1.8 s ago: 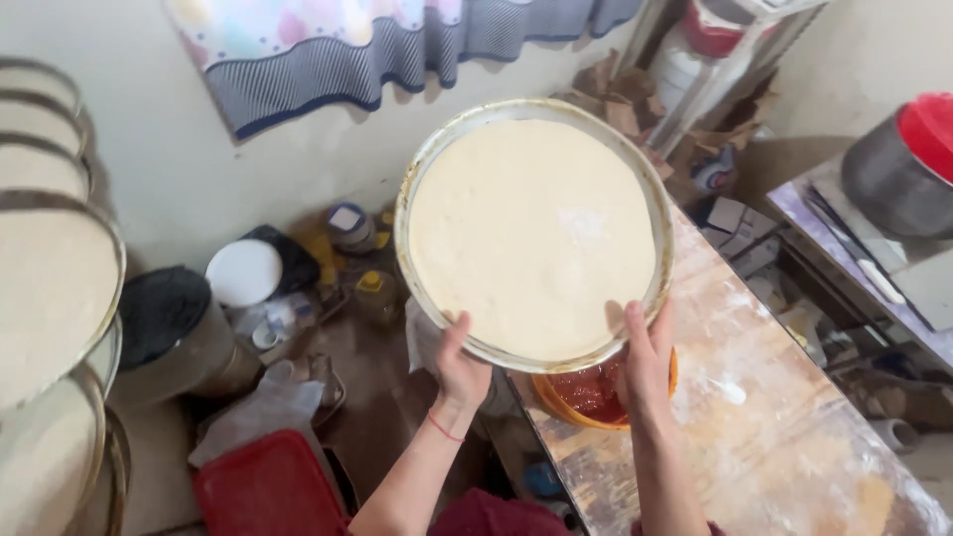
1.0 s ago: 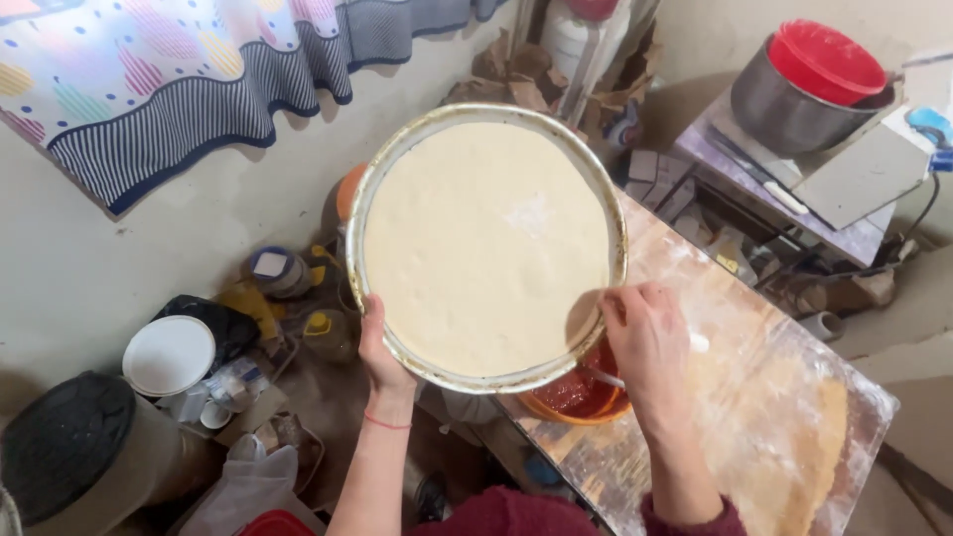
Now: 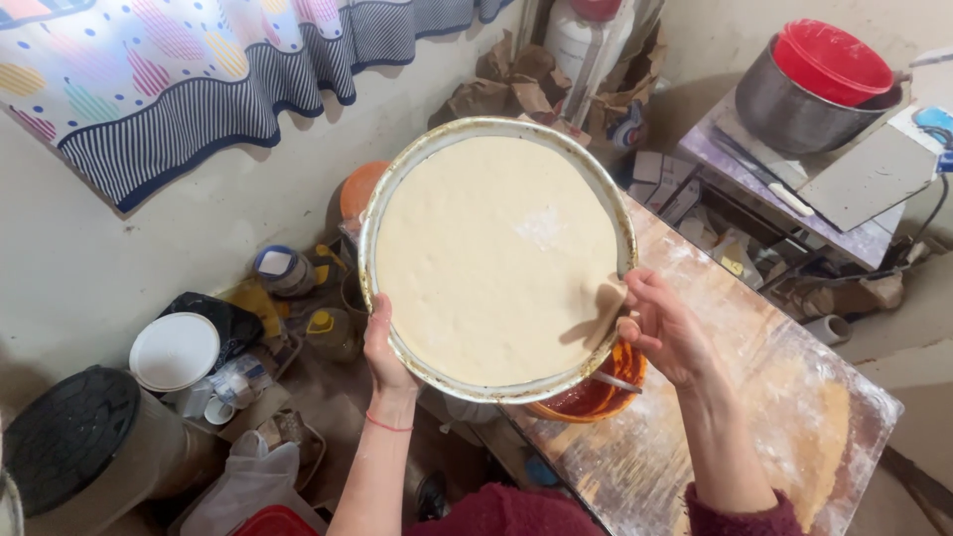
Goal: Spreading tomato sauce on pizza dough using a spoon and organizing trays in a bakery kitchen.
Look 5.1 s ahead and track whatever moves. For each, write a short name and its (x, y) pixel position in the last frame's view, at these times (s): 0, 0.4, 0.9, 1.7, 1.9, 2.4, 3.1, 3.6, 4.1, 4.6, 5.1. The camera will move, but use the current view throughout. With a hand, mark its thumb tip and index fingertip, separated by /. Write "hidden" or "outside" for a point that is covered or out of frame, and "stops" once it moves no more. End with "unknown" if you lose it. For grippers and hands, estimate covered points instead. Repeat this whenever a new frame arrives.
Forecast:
stained round metal tray with pizza dough: (497, 259) (477, 263) (424, 251) (413, 258) (419, 260) (482, 291) (547, 317) (548, 318) (563, 326) (562, 317) (574, 299)
metal spoon: (614, 381) (614, 381) (590, 376) (566, 342) (586, 341) (598, 305) (545, 261) (541, 335) (552, 246) (592, 269) (562, 261)
left hand: (377, 297)/(404, 265) (353, 304)/(378, 271) (309, 320)/(336, 281) (296, 324)/(326, 283) (306, 319)/(335, 282) (380, 309)/(401, 283) (419, 309)/(458, 290) (419, 307)/(459, 287) (431, 305)/(473, 290) (422, 282)/(468, 265) (434, 237)/(479, 230)
right hand: (636, 281)/(628, 280) (631, 292)/(632, 267) (608, 381)/(605, 381) (580, 344)/(573, 333) (603, 347)/(590, 340) (636, 317)/(620, 309) (588, 290)/(567, 258) (576, 328)/(553, 316) (591, 271)/(563, 248) (635, 301)/(599, 285) (611, 282)/(579, 263)

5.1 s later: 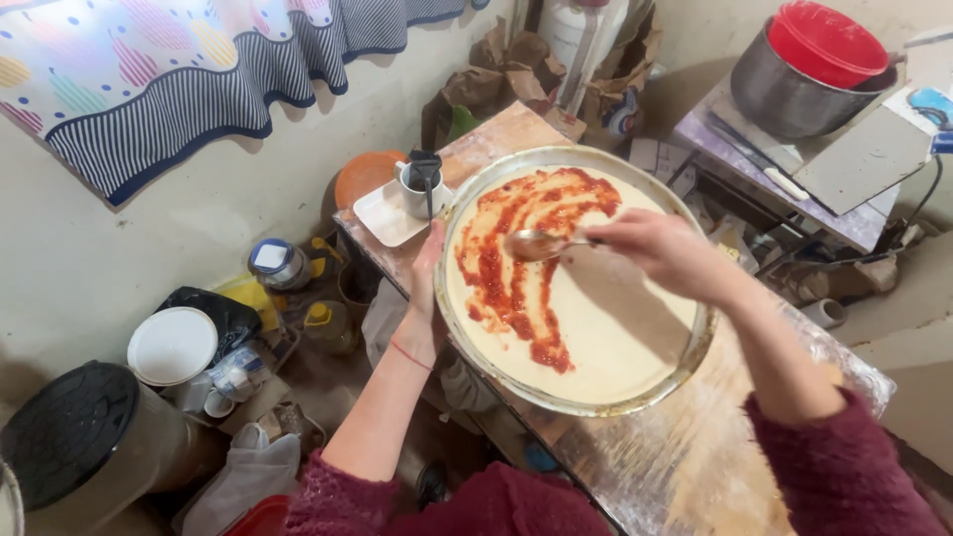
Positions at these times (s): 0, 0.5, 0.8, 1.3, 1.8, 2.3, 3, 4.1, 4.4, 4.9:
stained round metal tray with pizza dough: (575, 281) (604, 299) (596, 298) (553, 279) (559, 288) (538, 300) (386, 266) (510, 309) (527, 330) (506, 291)
metal spoon: (563, 243) (537, 284) (532, 288) (605, 218) (542, 282) (625, 264) (577, 333) (617, 264) (602, 231) (622, 266)
left hand: (434, 221)/(479, 214) (465, 219)/(504, 219) (464, 217)/(507, 217) (421, 222)/(463, 215) (430, 230)/(471, 224) (406, 255)/(450, 245) (262, 324)/(291, 276) (374, 294)/(418, 272) (383, 294)/(430, 277) (369, 288)/(415, 263)
right hand: (612, 263)/(579, 245) (588, 290)/(553, 282) (594, 288)/(559, 275) (648, 240)/(621, 226) (584, 289)/(555, 281) (662, 270)/(650, 252) (594, 340)/(585, 325) (694, 272)/(659, 259) (651, 234)/(623, 220) (684, 274)/(645, 264)

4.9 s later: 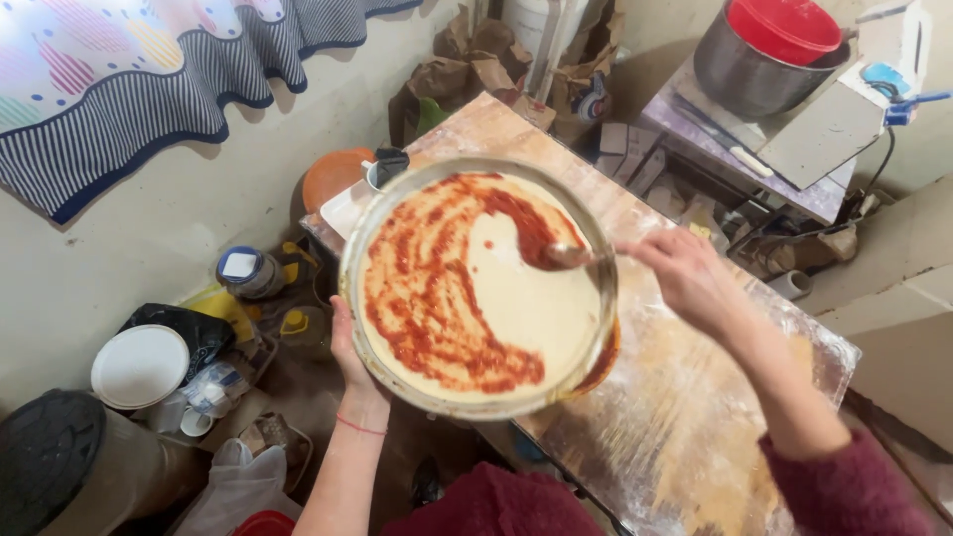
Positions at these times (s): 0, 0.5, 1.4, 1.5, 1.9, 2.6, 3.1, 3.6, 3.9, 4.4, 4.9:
stained round metal tray with pizza dough: (478, 287) (469, 274) (472, 294) (477, 297) (482, 297) (488, 293) (488, 298) (492, 297) (493, 296) (511, 299) (508, 293)
metal spoon: (593, 253) (581, 240) (572, 315) (573, 313) (534, 244) (520, 312) (570, 212) (549, 233) (511, 307) (485, 324) (535, 323)
left hand: (335, 295)/(382, 265) (329, 298)/(369, 260) (326, 296)/(375, 264) (331, 295)/(379, 266) (337, 291)/(385, 263) (345, 283)/(391, 257) (345, 284)/(392, 259) (347, 283)/(392, 259) (352, 280)/(393, 257) (374, 265)/(421, 248) (373, 262)/(416, 243)
right hand: (654, 257)/(615, 249) (629, 269)/(601, 245) (613, 302)/(582, 294) (612, 296)/(581, 298) (591, 253)/(561, 231) (569, 305)/(545, 293) (605, 226)/(593, 211) (583, 250)/(561, 243) (552, 287)/(524, 284) (524, 309)/(495, 308) (580, 311)/(550, 304)

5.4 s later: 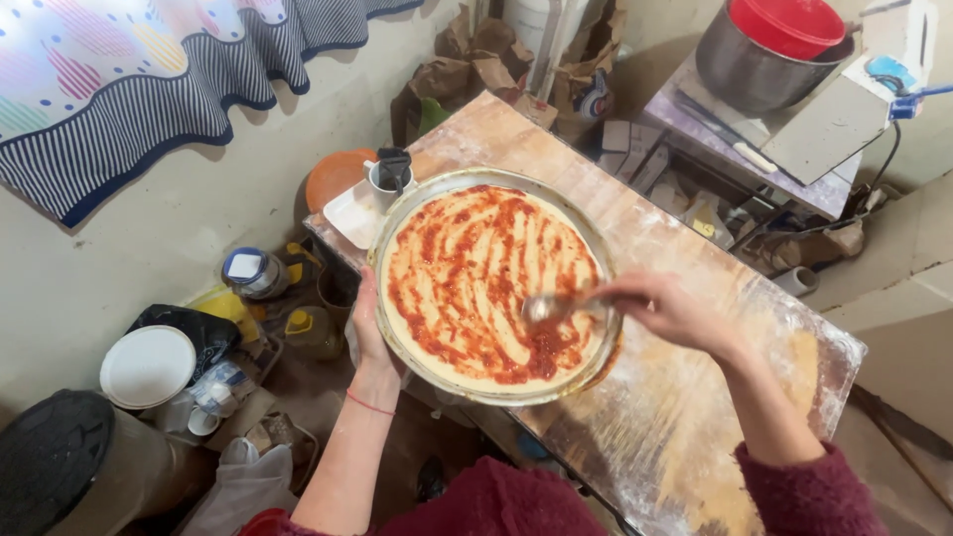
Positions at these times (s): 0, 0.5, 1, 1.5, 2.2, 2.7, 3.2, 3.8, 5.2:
stained round metal tray with pizza dough: (494, 284) (469, 279) (465, 274) (419, 267) (424, 250) (392, 256) (174, 246) outside outside
metal spoon: (570, 305) (576, 307) (534, 323) (606, 323) (621, 301) (520, 169) (240, 94) hidden outside
left hand: (365, 268)/(407, 247) (374, 285)/(391, 265) (424, 309)/(414, 282) (377, 325)/(360, 290) (351, 330)/(344, 288) (288, 433)/(283, 373) outside unknown
right hand: (619, 302)/(594, 290) (617, 316)/(600, 303) (582, 342)/(560, 319) (636, 352)/(619, 328) (636, 335)/(633, 318) (535, 204)/(509, 186) (333, 141)/(291, 138) unknown

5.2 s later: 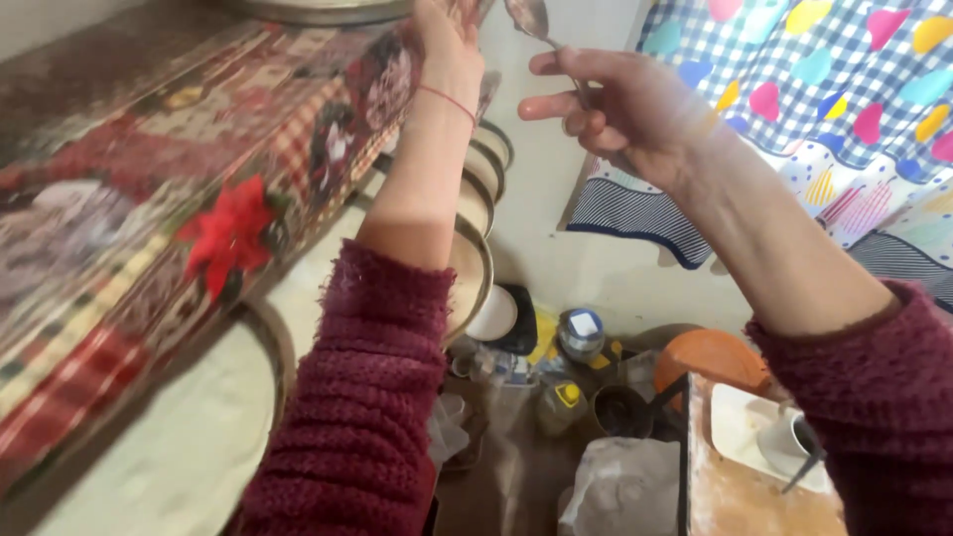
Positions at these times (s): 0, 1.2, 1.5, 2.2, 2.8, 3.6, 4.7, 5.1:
metal spoon: (554, 48) outside outside outside stops
silver round metal tray with pizza dough: hidden (722, 423) (732, 469) outside outside outside outside outside
left hand: outside (627, 466)/(653, 459) (623, 514)/(648, 510) outside outside outside outside outside
right hand: (571, 57)/(547, 69) outside outside outside outside outside outside outside

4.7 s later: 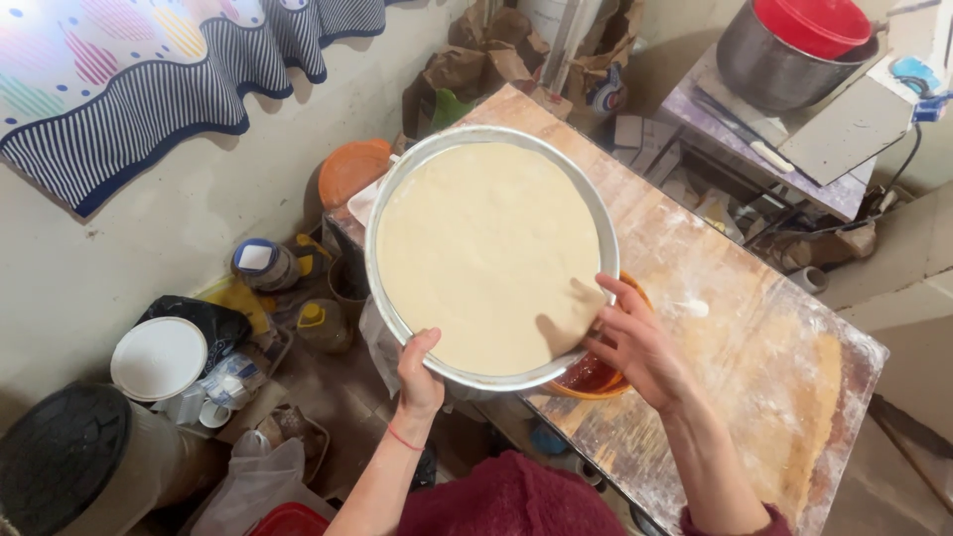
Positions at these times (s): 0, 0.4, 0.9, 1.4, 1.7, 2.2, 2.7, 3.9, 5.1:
metal spoon: (609, 363) (609, 363) (609, 363) (609, 363) (609, 363) (609, 363) (609, 363) (601, 303) hidden
silver round metal tray with pizza dough: (491, 258) (489, 258) (499, 269) (530, 293) (547, 313) (547, 305) (479, 280) (424, 264) (522, 282)
left hand: (431, 334)/(439, 311) (427, 335)/(436, 313) (430, 341)/(437, 312) (427, 334)/(449, 309) (432, 333)/(460, 309) (419, 309)/(455, 286) (366, 315)/(395, 284) (316, 329)/(341, 291) (402, 295)/(424, 275)
right hand: (608, 308)/(602, 275) (608, 301)/(622, 257) (540, 279)/(569, 234) (495, 282)/(497, 216) (496, 267)/(502, 201) (468, 373)/(450, 298) (617, 291)/(631, 246) (614, 327)/(603, 305) (663, 272)/(637, 274)

